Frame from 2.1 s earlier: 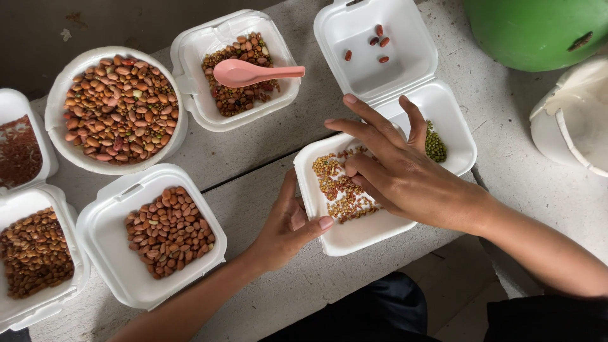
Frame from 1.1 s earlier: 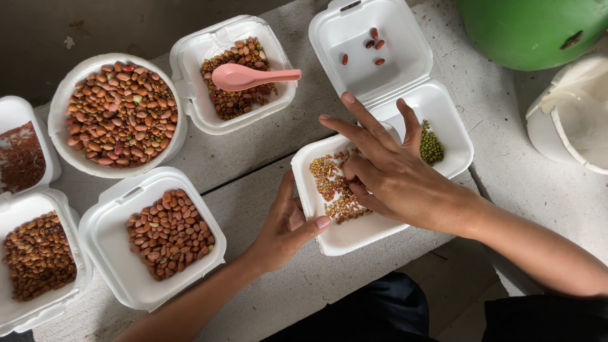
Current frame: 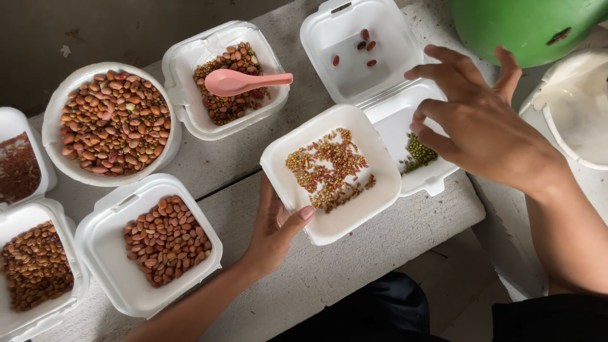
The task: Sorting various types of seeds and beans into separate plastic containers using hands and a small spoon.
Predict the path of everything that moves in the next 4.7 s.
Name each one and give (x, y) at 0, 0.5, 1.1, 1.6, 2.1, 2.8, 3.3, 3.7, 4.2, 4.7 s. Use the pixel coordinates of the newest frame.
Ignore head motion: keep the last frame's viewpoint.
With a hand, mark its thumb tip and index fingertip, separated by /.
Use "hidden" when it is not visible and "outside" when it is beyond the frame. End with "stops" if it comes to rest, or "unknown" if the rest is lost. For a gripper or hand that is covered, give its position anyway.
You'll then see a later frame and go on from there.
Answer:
white foam tray of mixed small grains: (330, 174) (347, 192) (350, 193) (352, 195) (354, 196) (351, 192) (350, 189) (350, 189) (344, 186) (134, 193)
left hand: (311, 210)/(282, 154) (326, 228)/(310, 164) (327, 230)/(313, 169) (328, 231)/(317, 171) (328, 232)/(318, 170) (328, 228)/(313, 165) (326, 226)/(309, 164) (324, 226)/(309, 165) (318, 223)/(297, 161) (102, 284)/(86, 195)
right hand: (416, 133)/(430, 136) (337, 189)/(334, 184) (342, 180)/(325, 169) (331, 187)/(332, 185) (328, 187)/(337, 188) (362, 179)/(353, 172) (427, 133)/(418, 125) (416, 139)/(412, 133) (417, 124)/(416, 112) (319, 190)/(306, 172)

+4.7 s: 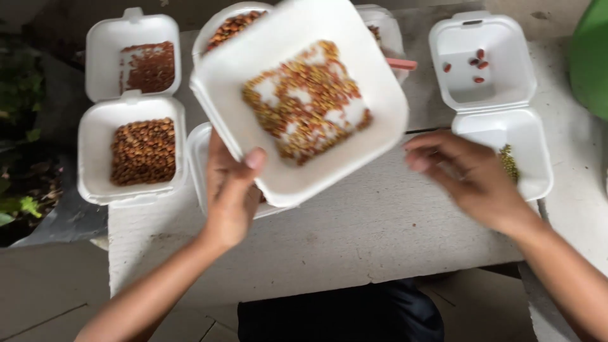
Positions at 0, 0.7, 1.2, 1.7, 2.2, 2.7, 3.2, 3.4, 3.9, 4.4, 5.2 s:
white foam tray of mixed small grains: (299, 101) (209, 99) (264, 138) (297, 150) (309, 152) (310, 155) (309, 154) (308, 152) (301, 150) (301, 153) (305, 156)
white foam tray of peanuts: (237, 166) (264, 181) (370, 168) (381, 172) (381, 172) (381, 172) (381, 172) (381, 172) (401, 152) (432, 143) (436, 141)
foam clamshell with green mung beans: (492, 110) (492, 110) (492, 110) (492, 110) (486, 113) (488, 104) (516, 90) stops
left hand: (261, 159)/(248, 94) (160, 153)/(161, 110) (220, 171)/(215, 125) (264, 174)/(265, 138) (280, 177)/(274, 135) (279, 179)/(276, 139) (280, 179)/(277, 138) (279, 177)/(278, 136) (273, 177)/(270, 136) (273, 177)/(272, 138) (278, 179)/(276, 139)
right hand: (416, 167)/(407, 149) (310, 194)/(293, 183) (414, 197)/(401, 181) (516, 148)/(520, 129) (536, 142)/(527, 121) (536, 132)/(526, 114) (556, 121)/(550, 110) (440, 178)/(434, 154) (440, 160)/(437, 137) (470, 148)/(469, 129) (468, 145)/(466, 123)

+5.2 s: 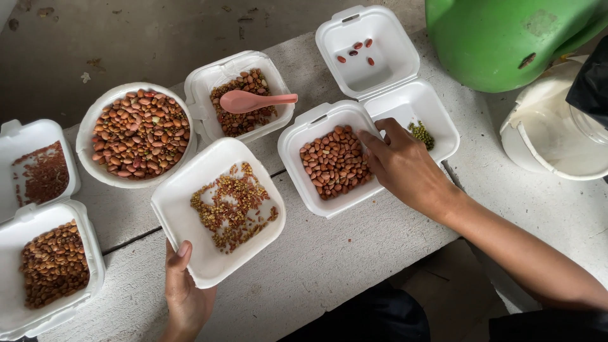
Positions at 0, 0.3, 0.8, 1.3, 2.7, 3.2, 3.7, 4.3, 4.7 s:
white foam tray of mixed small grains: (219, 211) (219, 213) (221, 212) (221, 212) (211, 222) (213, 230) (205, 252) (202, 246) (218, 242)
foam clamshell with green mung beans: (389, 91) (389, 91) (397, 82) (406, 87) stops
white foam tray of brown beans: (44, 266) (44, 266) (44, 266) (44, 266) (44, 266) (44, 266) (58, 257) (53, 253) (30, 254)
left hand: (190, 249)/(188, 203) (188, 251)/(188, 205) (189, 249)/(191, 203) (191, 248)/(191, 203) (183, 255)/(175, 211) (187, 262)/(180, 217) (176, 275)/(176, 225) (174, 270)/(181, 221) (188, 265)/(192, 221)
right hand: (370, 150)/(360, 132) (402, 124)/(405, 101) (471, 115)/(455, 90) (389, 169)/(387, 158) (397, 145)/(395, 127) (206, 209)/(192, 190) (83, 206)/(63, 203) (63, 203)/(45, 200) (59, 182)/(36, 189)

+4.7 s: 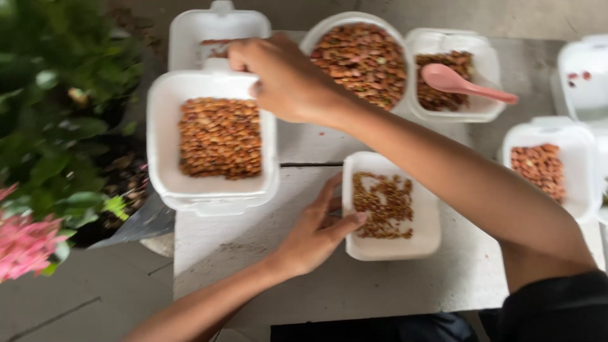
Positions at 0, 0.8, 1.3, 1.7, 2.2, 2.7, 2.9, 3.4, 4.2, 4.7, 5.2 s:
white foam tray of mixed small grains: (391, 206) (383, 211) (384, 207) (380, 207) (381, 208) (388, 205) (392, 205) (406, 239) (352, 165) (286, 80) (300, 91)
white foam tray of brown beans: (214, 140) (296, 138) (561, 113) (578, 184) (562, 182) (553, 176) stops
foam clamshell with red rice and yellow seeds: (219, 49) (219, 49) (219, 49) (219, 49) (219, 49) (219, 49) (219, 49) (226, 105) (256, 123) (285, 158) (283, 162)
left hand: (366, 216)/(352, 174) (352, 214)/(333, 198) (361, 212)/(355, 173) (357, 214)/(353, 175) (359, 215)/(356, 177) (363, 217)/(353, 176) (362, 220)/(353, 186) (369, 249)/(368, 192) (300, 191)/(302, 128) (251, 117)/(230, 75) (261, 132)/(238, 82)
right hand: (264, 83)/(251, 81) (345, 81)/(343, 68) (603, 72)/outside (600, 144)/(577, 121) (584, 141)/(563, 124) (538, 135)/(534, 116) (391, 215)/(359, 185) (278, 164)/(268, 166) (335, 175)/(320, 158) (350, 192)/(345, 199) (375, 153)/(365, 151)

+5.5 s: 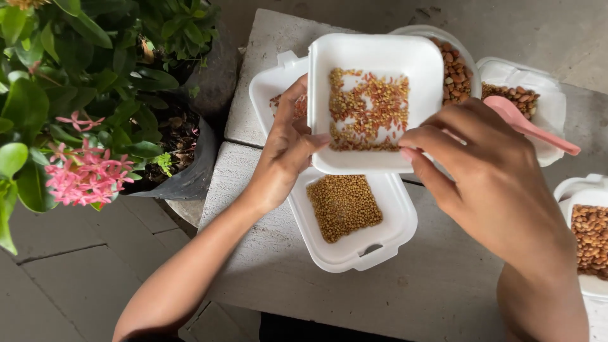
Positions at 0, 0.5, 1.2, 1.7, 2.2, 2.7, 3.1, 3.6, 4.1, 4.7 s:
white foam tray of mixed small grains: (374, 105) (397, 130) (400, 134) (404, 142) (402, 153) (410, 164) (410, 167) (410, 169) (413, 173) (415, 175)
pink plastic spoon: (526, 126) (526, 126) (517, 118) (528, 116) (557, 98) (486, 164) (459, 158) (445, 155) (439, 159) (453, 158)
left hand: (325, 141)/(315, 80) (347, 169)/(337, 96) (347, 173)/(342, 100) (351, 179)/(347, 103) (360, 200)/(348, 101) (369, 206)/(358, 111) (368, 210)/(357, 111) (368, 213)/(356, 114) (368, 215)/(360, 118) (369, 218)/(360, 118)
right hand: (414, 145)/(410, 148) (385, 155)/(372, 142) (539, 134)/(541, 142) (552, 130)/(550, 129) (581, 130)/(577, 116) (473, 178)/(489, 160) (470, 149)/(459, 176) (454, 148)/(453, 173) (450, 156)/(450, 178) (460, 151)/(460, 176)

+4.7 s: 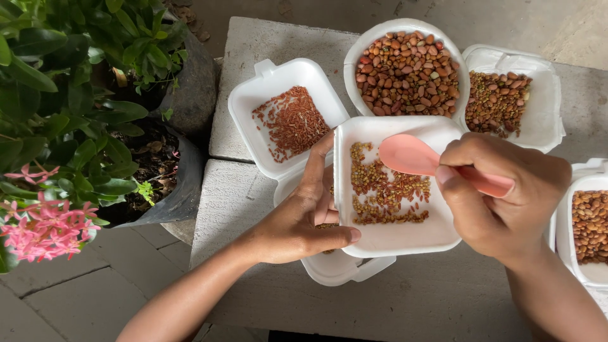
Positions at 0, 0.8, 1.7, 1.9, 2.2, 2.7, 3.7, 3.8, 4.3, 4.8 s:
white foam tray of mixed small grains: (401, 186) (397, 183) (396, 183) (392, 178) (387, 171) (388, 169) (357, 131) (357, 131) (375, 149) (388, 162)
pink plastic spoon: (439, 165) (416, 168) (395, 179) (394, 174) (393, 163) (404, 157) (423, 235) (414, 237) (460, 183) (473, 198)
left hand: (357, 235)/(340, 130) (357, 231)/(337, 127) (358, 229)/(341, 126) (358, 225)/(340, 127) (358, 220)/(333, 122) (359, 222)/(334, 125) (325, 173)/(273, 87) (324, 172)/(273, 87) (330, 192)/(289, 96) (335, 195)/(305, 101)
right hand: (444, 159)/(448, 184) (425, 169)/(427, 188) (403, 185)/(405, 195) (405, 184)/(400, 195) (399, 181)/(396, 189) (414, 167)/(409, 172) (438, 235)/(437, 252) (422, 261)/(423, 259) (480, 176)/(464, 187) (493, 189)/(472, 200)

